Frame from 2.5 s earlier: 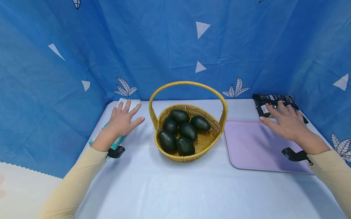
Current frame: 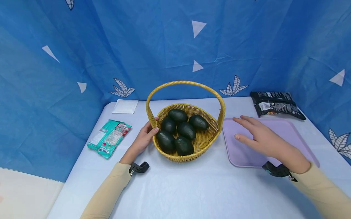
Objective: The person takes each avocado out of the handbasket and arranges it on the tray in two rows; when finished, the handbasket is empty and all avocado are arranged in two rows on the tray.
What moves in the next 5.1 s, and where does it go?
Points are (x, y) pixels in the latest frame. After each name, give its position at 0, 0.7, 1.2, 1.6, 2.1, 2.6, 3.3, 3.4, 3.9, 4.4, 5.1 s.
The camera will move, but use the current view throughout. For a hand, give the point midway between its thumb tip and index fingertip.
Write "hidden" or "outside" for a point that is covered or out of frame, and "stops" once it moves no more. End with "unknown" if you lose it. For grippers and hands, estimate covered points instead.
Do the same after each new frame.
dark green avocado: (184, 145) (184, 145) (184, 145) (184, 145) (184, 146) (184, 146) (185, 145) (185, 144) (186, 142) (200, 139) (236, 133)
right hand: (235, 128) (201, 136) (184, 143) (179, 145) (178, 146) (179, 149) (180, 144) (180, 143) (182, 140) (198, 137) (237, 130)

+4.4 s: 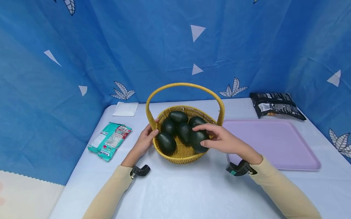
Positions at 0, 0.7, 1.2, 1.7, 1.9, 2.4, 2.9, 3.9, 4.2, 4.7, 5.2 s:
dark green avocado: (200, 141) (236, 134) (242, 124) (235, 129) (234, 128) (233, 127) (233, 126) stops
right hand: (198, 138) (237, 131) (242, 118) (235, 122) (233, 122) (233, 120) (233, 119) (233, 119) (234, 118) (239, 116) (247, 110)

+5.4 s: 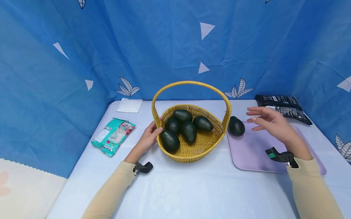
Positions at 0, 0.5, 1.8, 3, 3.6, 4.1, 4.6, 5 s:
dark green avocado: (189, 132) (189, 132) (189, 133) (189, 138) (190, 137) (192, 136) (203, 138) (219, 140)
right hand: (251, 114) (232, 125) (188, 131) (185, 139) (185, 139) (187, 136) (200, 136) (218, 138)

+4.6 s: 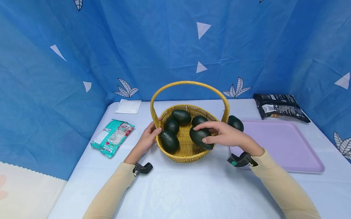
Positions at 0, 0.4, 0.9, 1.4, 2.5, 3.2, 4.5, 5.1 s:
dark green avocado: (202, 137) (219, 139) (243, 137) (261, 125) stops
right hand: (199, 136) (216, 137) (244, 134) (262, 120) (263, 120) (264, 118) (266, 111) (244, 123)

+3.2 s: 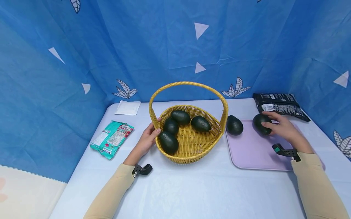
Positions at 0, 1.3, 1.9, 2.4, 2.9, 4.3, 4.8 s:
right hand: (264, 118) (266, 111) (243, 122) (218, 128) (188, 134) (166, 146) (167, 148)

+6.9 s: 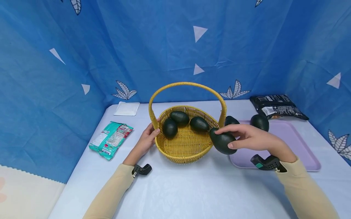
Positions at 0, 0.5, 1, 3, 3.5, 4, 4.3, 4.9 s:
dark green avocado: (223, 141) (258, 130) (280, 122) hidden (289, 124) stops
right hand: (223, 140) (258, 126) (278, 116) unknown

